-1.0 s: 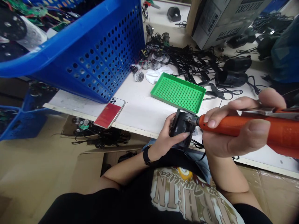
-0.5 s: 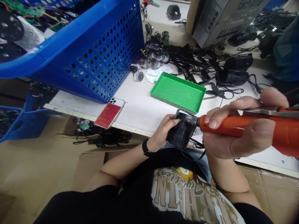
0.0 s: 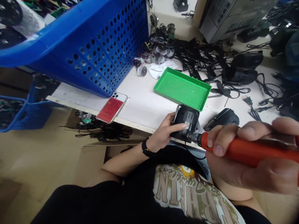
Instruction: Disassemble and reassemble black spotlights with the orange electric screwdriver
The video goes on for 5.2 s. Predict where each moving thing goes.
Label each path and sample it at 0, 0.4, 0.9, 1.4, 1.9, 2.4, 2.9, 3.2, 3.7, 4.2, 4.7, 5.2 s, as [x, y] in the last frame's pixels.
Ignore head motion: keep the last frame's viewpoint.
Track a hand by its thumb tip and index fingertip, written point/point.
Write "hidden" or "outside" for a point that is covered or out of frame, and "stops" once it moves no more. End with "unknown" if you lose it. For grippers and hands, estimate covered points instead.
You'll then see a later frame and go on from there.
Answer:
black spotlight with bracket and cord: [185, 123] [184, 123] [184, 122] [178, 120] [176, 120] [178, 123] [181, 119] [186, 127] [191, 147] [189, 156] [187, 162] [188, 173]
orange electric screwdriver: [265, 146] hidden [251, 153] [265, 141] [276, 141] [287, 107] [277, 50] stops
left hand: [187, 124]/[182, 115] [189, 124]/[179, 113] [185, 122]/[179, 112] [176, 120]/[177, 113] [175, 121]/[174, 111] [177, 123]/[173, 112] [179, 115]/[171, 104] [184, 126]/[174, 105] [192, 154]/[183, 118] [186, 154]/[193, 141] [183, 158]/[194, 139] [181, 182]/[190, 158]

